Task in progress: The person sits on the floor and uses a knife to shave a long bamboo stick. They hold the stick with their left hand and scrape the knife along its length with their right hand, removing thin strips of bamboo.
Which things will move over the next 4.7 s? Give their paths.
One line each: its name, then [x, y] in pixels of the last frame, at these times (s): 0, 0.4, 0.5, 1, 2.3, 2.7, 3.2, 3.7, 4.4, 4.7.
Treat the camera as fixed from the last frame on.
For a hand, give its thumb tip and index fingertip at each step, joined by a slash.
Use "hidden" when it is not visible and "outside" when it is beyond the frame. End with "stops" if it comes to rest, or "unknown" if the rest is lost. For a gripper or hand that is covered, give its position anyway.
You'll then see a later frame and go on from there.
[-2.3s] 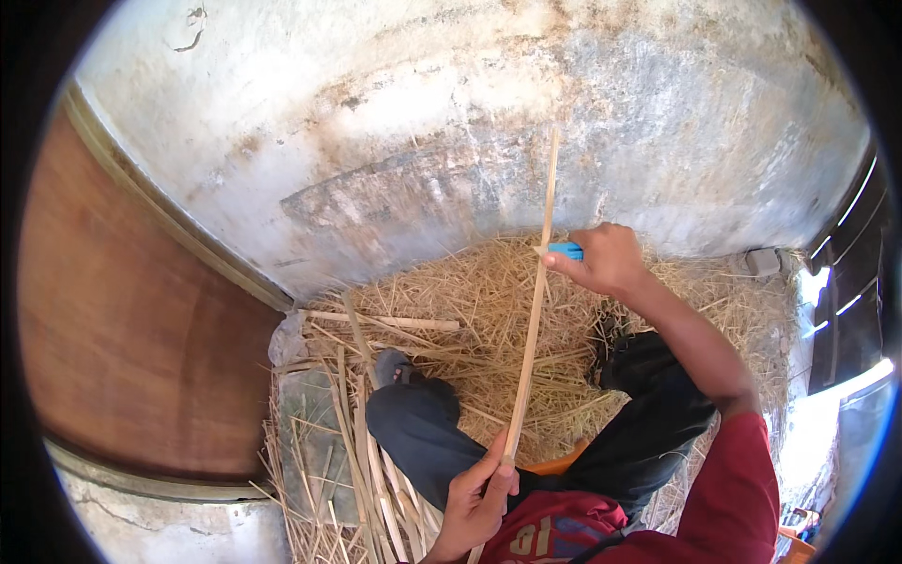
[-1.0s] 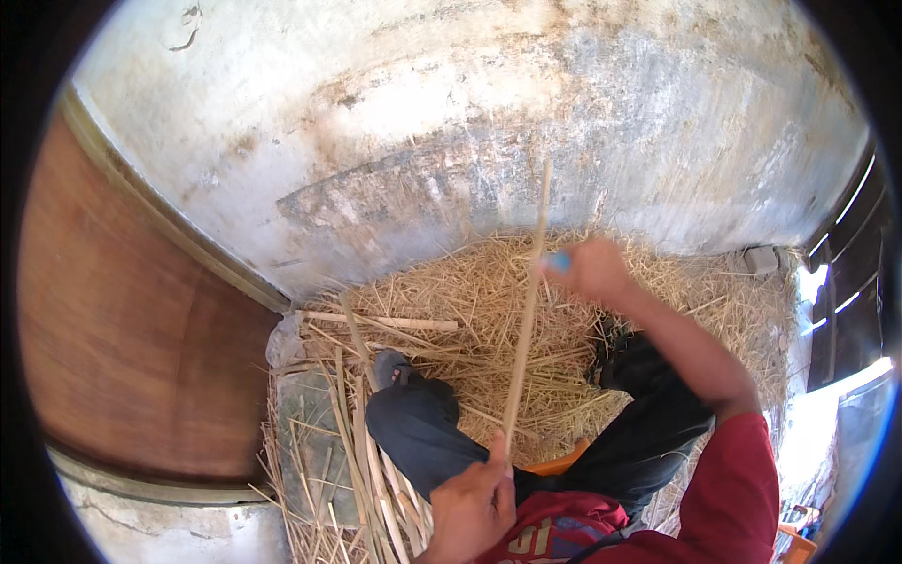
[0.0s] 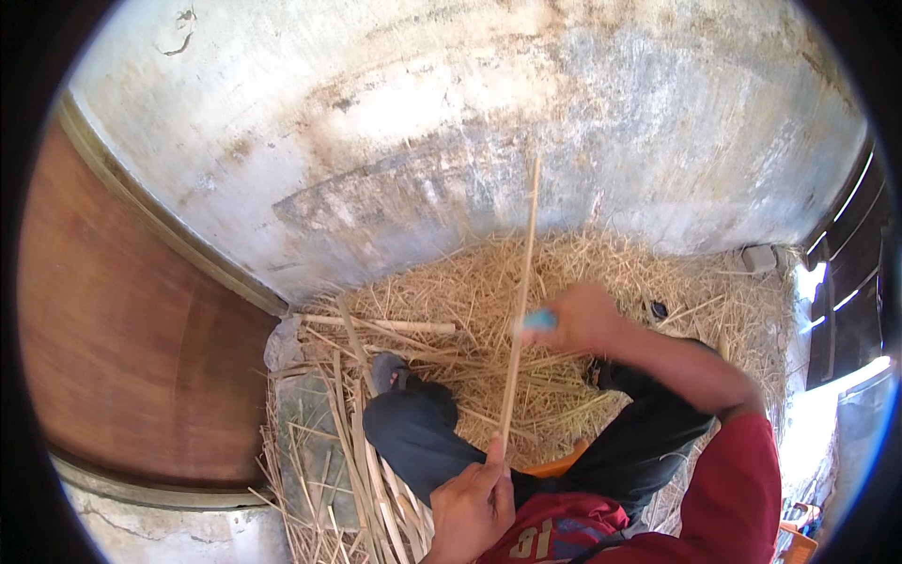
long bamboo strip: [514, 355] [512, 349] [508, 349] [553, 389] [522, 360] [592, 393] [521, 358] [550, 369] [550, 357] [521, 354]
blue utility knife: [543, 320] [547, 289] [542, 279] [664, 199] [552, 307] [552, 302] [552, 296] [594, 226] [581, 271] [543, 361]
left hand: [505, 480]/[504, 478] [502, 473]/[495, 433] [501, 474]/[495, 446] [507, 530]/[508, 505] [506, 491]/[504, 496] [519, 535]/[527, 516] [505, 483]/[499, 445] [519, 498]/[518, 465] [514, 479]/[520, 445] [510, 463]/[503, 429]
right hand: [522, 347]/[561, 329] [528, 311]/[566, 285] [526, 284]/[565, 270] [644, 182]/[664, 219] [533, 306]/[571, 295] [659, 177]/[670, 212] [528, 313]/[567, 299] [569, 229]/[595, 238] [555, 283]/[574, 287] [528, 385]/[565, 344]

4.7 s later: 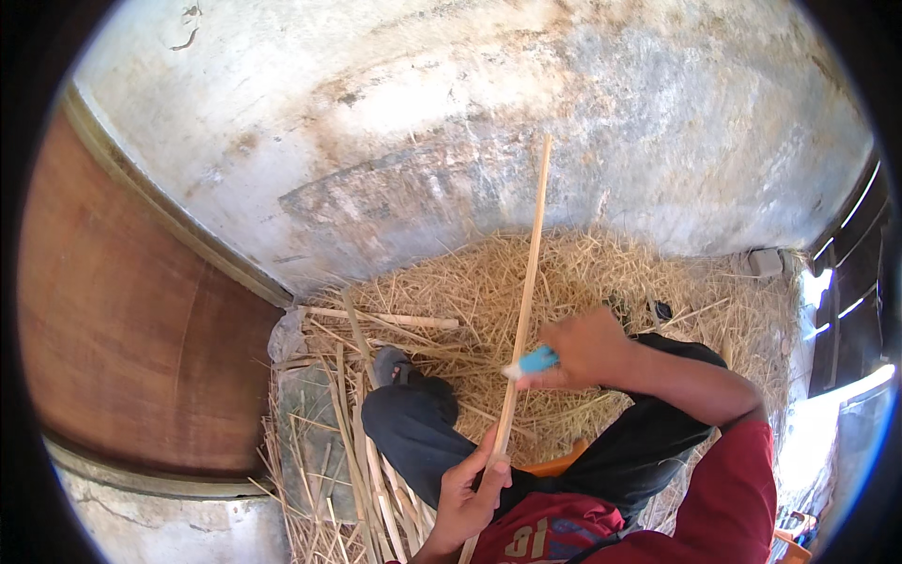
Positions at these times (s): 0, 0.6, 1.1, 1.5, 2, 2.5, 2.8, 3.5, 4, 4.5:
long bamboo strip: [517, 352] [518, 357] [518, 359] [534, 364] [513, 366] [510, 369] [510, 371] [519, 373] [544, 372] [498, 368]
blue utility knife: [540, 360] [554, 301] [540, 364] [581, 240] [542, 330] [546, 309] [537, 340] [564, 247] [601, 222] [604, 280]
left hand: [503, 461]/[497, 427] [500, 472]/[495, 437] [500, 471]/[493, 438] [508, 474]/[505, 440] [501, 462]/[498, 427] [498, 465]/[494, 438] [498, 470]/[496, 444] [505, 473]/[501, 437] [507, 499]/[508, 493] [486, 481]/[480, 454]
right hand: [524, 383]/[563, 343] [531, 326]/[571, 306] [523, 392]/[569, 361] [549, 277]/[592, 274] [524, 348]/[567, 336] [524, 326]/[572, 318] [524, 325]/[570, 318] [521, 322]/[563, 303] [577, 222]/[612, 233] [576, 293]/[608, 290]

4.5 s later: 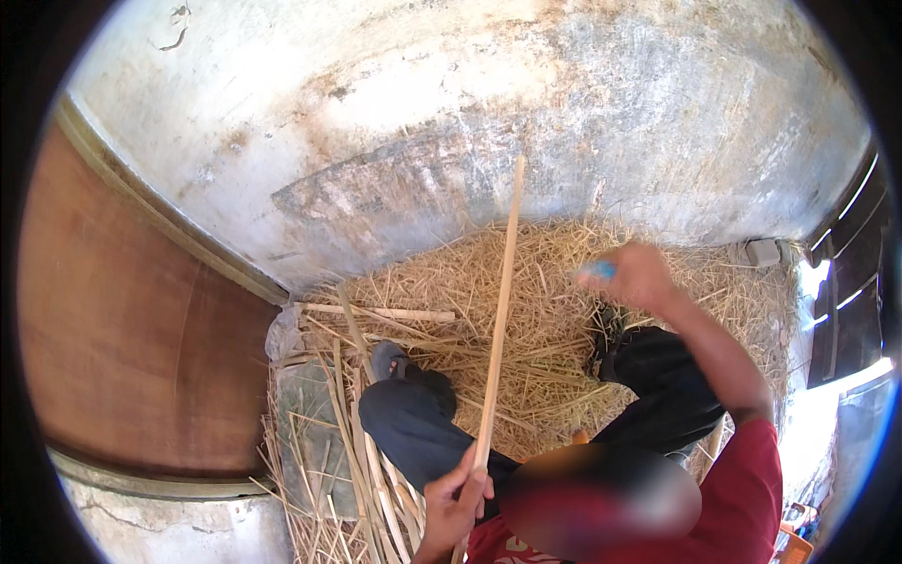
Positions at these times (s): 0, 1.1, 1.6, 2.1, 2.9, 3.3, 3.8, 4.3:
long bamboo strip: [496, 360] [514, 349] [611, 378] [513, 343] [511, 346] [536, 355] [523, 348] [566, 368]
blue utility knife: [603, 269] [545, 279] [542, 312] [538, 346] [536, 342] [581, 224] [565, 235] [630, 185]
left hand: [486, 475]/[479, 447] [503, 472]/[493, 438] [523, 518]/[527, 494] [492, 452]/[495, 417] [492, 458]/[493, 423] [503, 477]/[503, 442] [500, 474]/[493, 440] [515, 509]/[521, 480]
right hand: [575, 282]/[607, 280] [527, 290]/[562, 273] [655, 144]/[669, 185] [524, 365]/[569, 334] [522, 360]/[565, 329] [555, 231]/[600, 245] [539, 252]/[586, 244] [615, 176]/[645, 195]

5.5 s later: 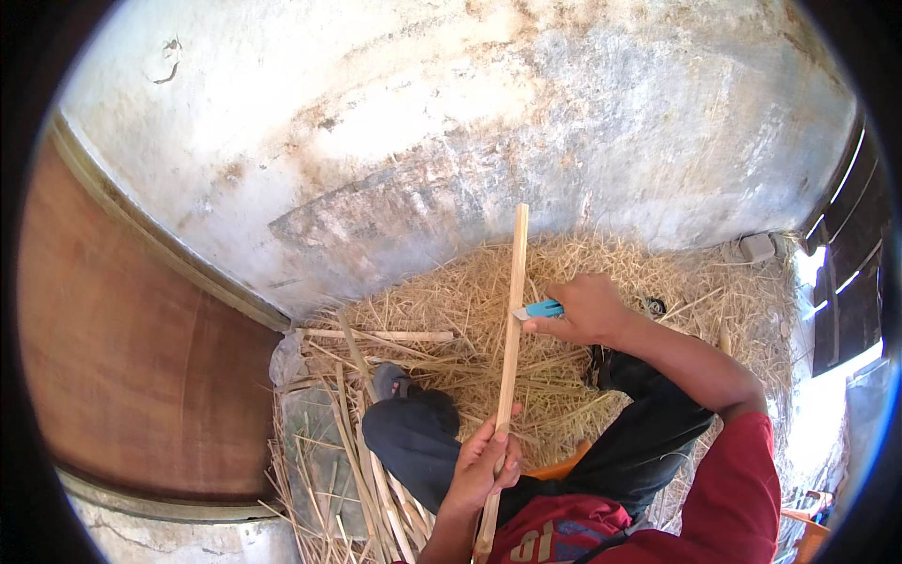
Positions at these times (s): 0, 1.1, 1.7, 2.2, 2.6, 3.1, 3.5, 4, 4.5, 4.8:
long bamboo strip: [507, 384] [535, 380] [535, 363] [511, 353] [499, 352] [502, 357] [501, 358] [502, 359] [503, 358] [496, 353]
blue utility knife: [547, 309] [571, 247] [584, 235] [541, 291] [529, 334] [527, 347] [528, 315] [525, 358] [531, 347] [528, 330]
left hand: [503, 432]/[517, 408] [520, 430]/[541, 410] [510, 446]/[536, 448] [489, 420]/[510, 435] [481, 421]/[506, 436] [480, 439]/[494, 456] [480, 446]/[501, 466] [479, 436]/[501, 455] [476, 443]/[502, 463] [471, 438]/[499, 460]
right hand: [528, 332]/[566, 310] [541, 255]/[566, 278] [560, 229]/[574, 237] [516, 330]/[566, 316] [514, 357]/[554, 324] [511, 372]/[552, 342] [509, 336]/[556, 315] [513, 388]/[551, 348] [518, 381]/[556, 338] [515, 357]/[553, 317]

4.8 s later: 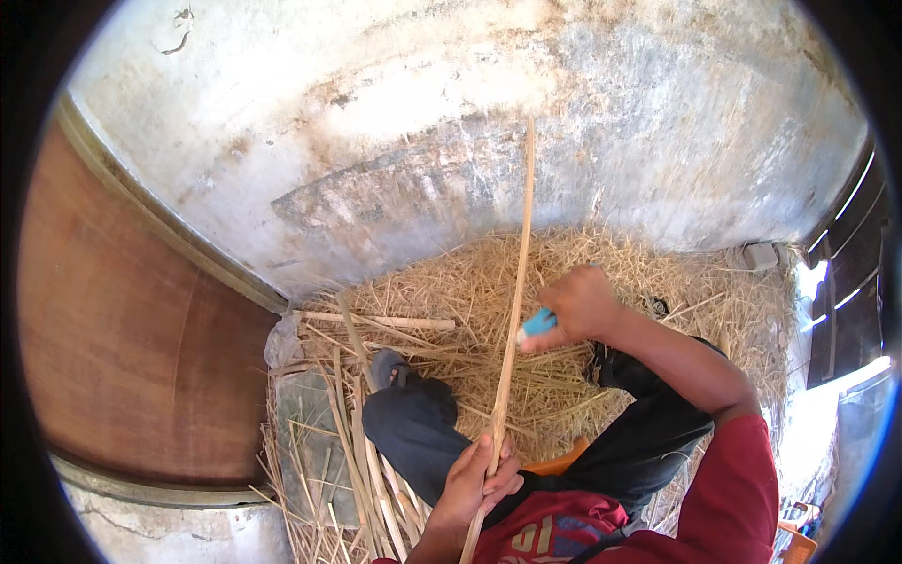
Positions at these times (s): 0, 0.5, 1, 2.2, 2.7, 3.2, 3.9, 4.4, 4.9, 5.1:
long bamboo strip: [510, 344] [518, 351] [575, 368] [519, 356] [536, 354] [542, 377] [536, 348] [525, 341] [523, 346] [547, 356]
blue utility knife: [541, 323] [559, 278] [633, 201] [559, 286] [578, 277] [571, 299] [561, 330] [549, 337] [550, 320] [592, 226]
left hand: [480, 432]/[507, 455] [483, 455]/[508, 478] [511, 512]/[523, 503] [490, 474]/[508, 491] [498, 491]/[513, 506] [514, 496]/[517, 488] [525, 475]/[508, 432] [518, 469]/[499, 428] [513, 481]/[503, 446] [510, 508]/[506, 480]
right hand: [527, 350]/[567, 311] [537, 298]/[576, 284] [614, 197]/[641, 209] [540, 305]/[582, 290] [558, 299]/[585, 274] [649, 211]/[670, 245] [547, 354]/[584, 320] [538, 358]/[576, 327] [534, 327]/[570, 305] [562, 256]/[595, 257]

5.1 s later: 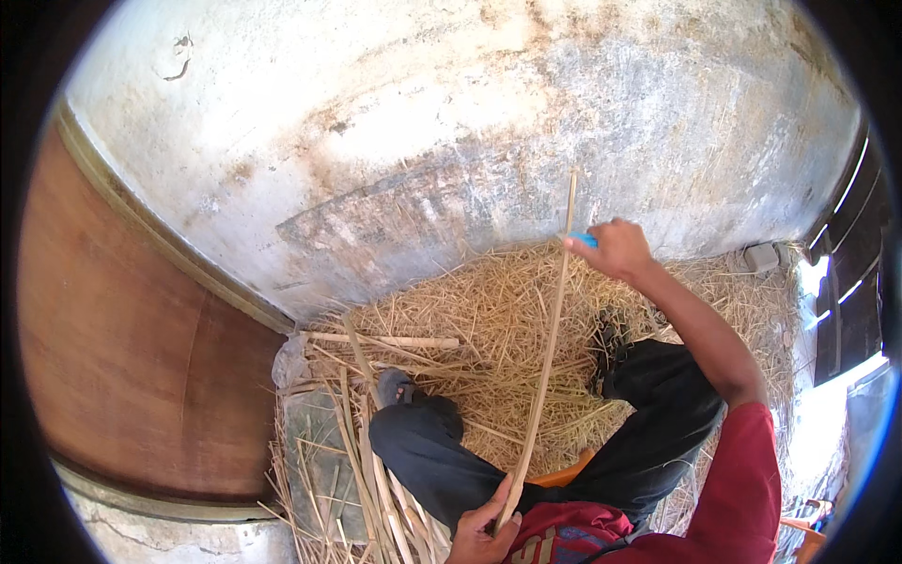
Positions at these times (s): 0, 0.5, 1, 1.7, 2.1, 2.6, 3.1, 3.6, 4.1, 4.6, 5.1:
long bamboo strip: [545, 369] [514, 365] [534, 372] [573, 362] [548, 377] [516, 379] [524, 387] [526, 385] [581, 399] [513, 377] [533, 367]
blue utility knife: [585, 241] [543, 306] [572, 252] [612, 253] [586, 261] [542, 351] [550, 331] [554, 315] [635, 207] [546, 392] [559, 349]
left hand: [513, 519]/[508, 491] [512, 505]/[496, 463] [514, 524]/[502, 486] [533, 529]/[523, 487] [528, 483]/[537, 453] [515, 455]/[511, 426] [518, 470]/[507, 438] [517, 473]/[506, 443] [534, 512]/[525, 481] [495, 458]/[511, 433] [515, 437]/[536, 412]
right hand: [556, 271]/[590, 271] [529, 314]/[568, 293] [551, 262]/[585, 259] [608, 214]/[589, 256] [562, 247]/[562, 268] [529, 370]/[575, 346] [534, 347]/[578, 332] [536, 332]/[580, 324] [614, 198]/[643, 224] [538, 415]/[567, 378] [549, 372]/[583, 344]

